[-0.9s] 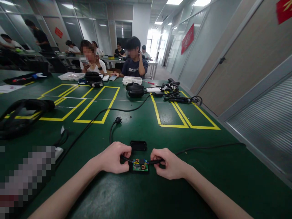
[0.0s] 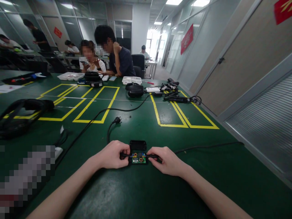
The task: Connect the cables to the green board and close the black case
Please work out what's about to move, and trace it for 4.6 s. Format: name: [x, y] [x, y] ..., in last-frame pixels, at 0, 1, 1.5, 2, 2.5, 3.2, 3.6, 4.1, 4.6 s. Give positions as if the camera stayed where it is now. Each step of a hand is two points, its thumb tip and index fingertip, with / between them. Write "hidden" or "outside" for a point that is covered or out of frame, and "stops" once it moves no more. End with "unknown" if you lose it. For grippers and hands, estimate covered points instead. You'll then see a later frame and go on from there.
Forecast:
black case base: [139, 162] [138, 159] [138, 160] [138, 159] [138, 159] [137, 160] [139, 158] stops
black case lid: [138, 145] [138, 145] [138, 145] [139, 145] [138, 148] [137, 155] stops
left hand: [125, 160]/[125, 160] [126, 155]/[124, 158] [128, 152]/[125, 154] [130, 147]/[133, 143] [129, 149]/[132, 148] [131, 164]/[131, 154] [131, 161]/[135, 152] [136, 159]/[136, 154] [137, 159]/[139, 152]
right hand: [150, 160]/[148, 160] [147, 162]/[149, 161] [147, 154]/[148, 157] [146, 147]/[145, 144] [146, 151]/[143, 148] [146, 164]/[143, 157] [144, 162]/[141, 154] [142, 158]/[141, 153] [142, 160]/[139, 151]

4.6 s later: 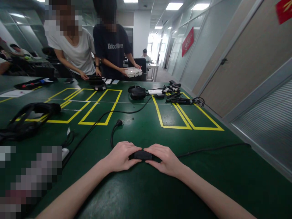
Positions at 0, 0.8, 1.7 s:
left hand: [141, 161]/[143, 153] [144, 155]/[140, 159] [144, 161]/[143, 156]

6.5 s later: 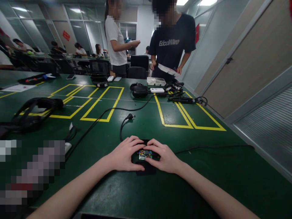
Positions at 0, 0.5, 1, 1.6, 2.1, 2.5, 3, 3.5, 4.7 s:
black case base: [146, 169] [145, 163] [145, 163] [145, 163] [145, 163] [145, 163] [145, 163] [144, 159] [145, 159]
left hand: [143, 171]/[147, 148] [137, 154]/[139, 151] [138, 152]/[139, 151] [136, 151]/[136, 151] [134, 150]/[135, 150] [133, 151]/[134, 152] [132, 158]/[129, 160] [132, 155]/[130, 157] [136, 153]/[135, 149]
right hand: [147, 159]/[143, 152] [146, 159]/[142, 150] [147, 158]/[144, 152] [148, 155]/[142, 145] [153, 147]/[151, 148] [154, 145]/[163, 155] [151, 155]/[162, 163] [152, 151]/[153, 155] [154, 155]/[155, 160]

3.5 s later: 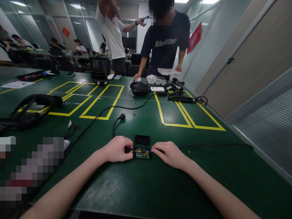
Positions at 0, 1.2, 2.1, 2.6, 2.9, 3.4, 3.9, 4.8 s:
black case lid: [142, 140] [142, 140] [143, 141] [144, 140] [144, 142] [142, 143] [143, 148] [143, 151]
left hand: [131, 153]/[129, 155] [135, 151]/[134, 147] [134, 147]/[133, 145] [134, 148]/[132, 141] [134, 148]/[132, 141] [134, 148]/[134, 141] [132, 153]/[135, 147] [135, 156]/[136, 151]
right hand: [151, 149]/[151, 154] [153, 154]/[154, 158] [151, 143]/[148, 137] [151, 143]/[148, 141] [153, 142]/[148, 141] [152, 145]/[148, 145] [154, 155]/[150, 152] [145, 159]/[143, 150]

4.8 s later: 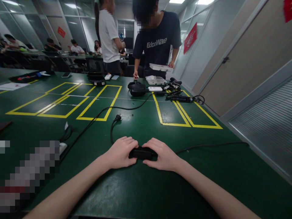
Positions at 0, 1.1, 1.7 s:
left hand: [134, 157]/[135, 152] [144, 153]/[137, 155] [143, 158]/[137, 153]

